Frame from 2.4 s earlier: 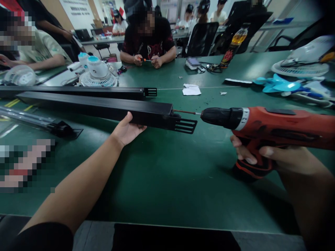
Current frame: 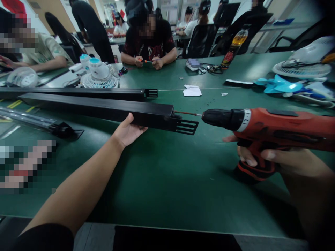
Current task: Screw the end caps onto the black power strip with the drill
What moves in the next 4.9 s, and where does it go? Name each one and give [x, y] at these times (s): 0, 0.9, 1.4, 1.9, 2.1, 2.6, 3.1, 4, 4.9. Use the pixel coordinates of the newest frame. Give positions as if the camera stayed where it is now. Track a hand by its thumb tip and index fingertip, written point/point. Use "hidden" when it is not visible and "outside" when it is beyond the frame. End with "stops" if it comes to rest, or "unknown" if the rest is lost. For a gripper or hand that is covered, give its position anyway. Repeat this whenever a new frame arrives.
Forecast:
right hand: [255, 151]/[227, 138] [259, 156]/[236, 143] [254, 150]/[237, 140] [253, 150]/[238, 142] [253, 150]/[236, 141] [257, 150]/[227, 134] [253, 151]/[236, 142] [256, 152]/[236, 142] [253, 151]/[237, 143]

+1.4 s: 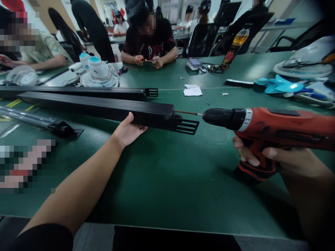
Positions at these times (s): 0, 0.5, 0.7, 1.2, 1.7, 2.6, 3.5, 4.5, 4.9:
right hand: [256, 150]/[238, 140] [254, 150]/[239, 142] [254, 151]/[237, 141] [259, 150]/[228, 134] [254, 151]/[237, 142] stops

